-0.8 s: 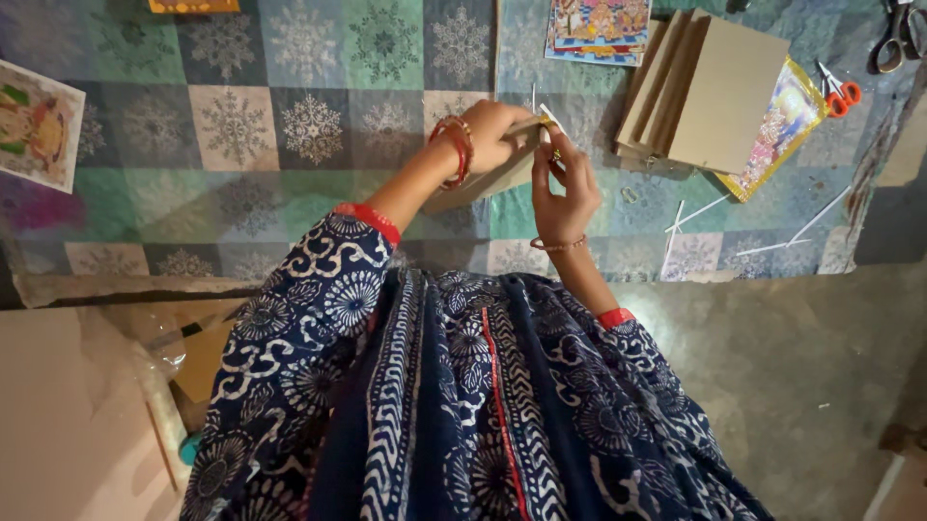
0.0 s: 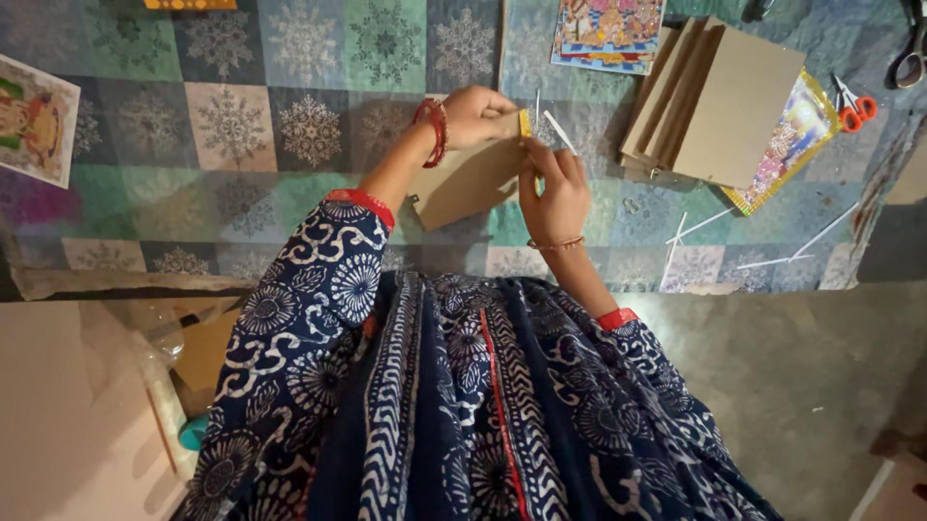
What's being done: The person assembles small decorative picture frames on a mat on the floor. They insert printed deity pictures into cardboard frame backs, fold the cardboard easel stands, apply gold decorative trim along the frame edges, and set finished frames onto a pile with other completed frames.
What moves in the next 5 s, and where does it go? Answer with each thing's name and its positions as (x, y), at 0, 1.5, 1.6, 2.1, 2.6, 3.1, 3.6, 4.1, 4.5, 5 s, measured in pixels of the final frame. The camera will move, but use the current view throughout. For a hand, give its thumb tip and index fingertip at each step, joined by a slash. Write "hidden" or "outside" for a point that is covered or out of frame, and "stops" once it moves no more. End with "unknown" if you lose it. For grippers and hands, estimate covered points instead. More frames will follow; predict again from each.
cardboard frame with gold trim: (471, 175) (432, 187) stops
roll of gold trim tape: hidden (484, 167) (484, 167) (484, 167) (476, 167) (473, 187) (468, 199) (472, 197) (473, 196) (474, 189)
small orange-handled scissors: (852, 106) (777, 132) (781, 131) (664, 163) (525, 201) (518, 191) stops
left hand: (523, 130)/(529, 124) (451, 180)/(456, 159) (466, 189)/(455, 158) (488, 188)/(467, 155) (481, 187)/(461, 170) (469, 203)/(455, 195) (464, 217)/(453, 209) (468, 216)/(459, 211) (469, 214)/(464, 213) (471, 208)/(467, 210)
right hand: (531, 165)/(528, 141) (765, 129)/(776, 126) (768, 134)/(775, 140) (560, 308)/(552, 299) (523, 206)/(522, 214) (517, 197)/(521, 212) (509, 195)/(522, 217) (507, 193)/(525, 209) stops

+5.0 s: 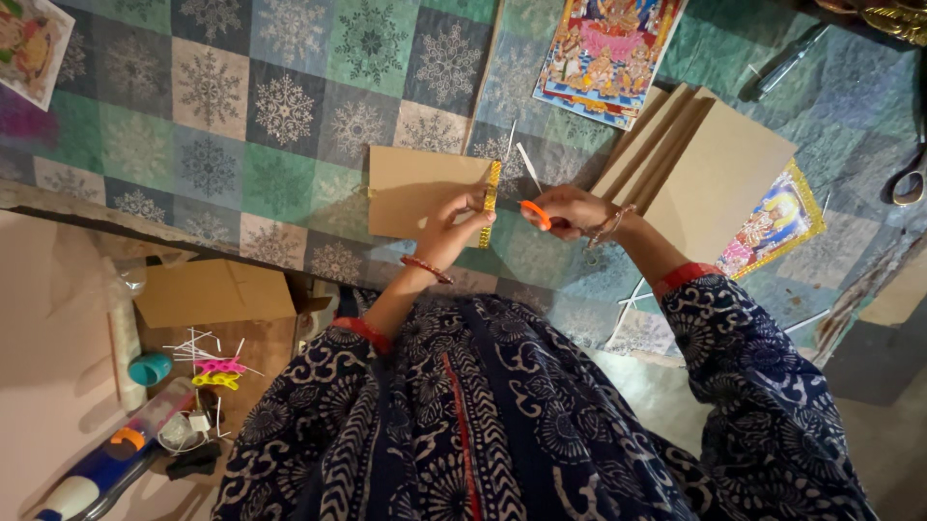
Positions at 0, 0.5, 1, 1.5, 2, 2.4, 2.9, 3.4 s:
roll of gold trim tape: (490, 201) (491, 198) (491, 200) (491, 204) (485, 228) (496, 215) (520, 217) (529, 223)
small orange-handled scissors: (532, 213) (532, 211) (531, 205) (524, 203) (567, 231) (612, 219) stops
left hand: (490, 217)/(485, 218) (490, 209)/(490, 207) (488, 210)/(490, 209) (489, 214)/(491, 216) (481, 240)/(484, 231) (495, 216)/(502, 211) (524, 213)/(541, 208) (531, 219)/(548, 214)
right hand: (532, 210)/(541, 227) (531, 210)/(536, 226) (532, 200)/(548, 221) (529, 199)/(539, 221) (569, 244)/(575, 228) (532, 179)/(539, 156) (551, 166)/(549, 159) (551, 201)/(552, 170)

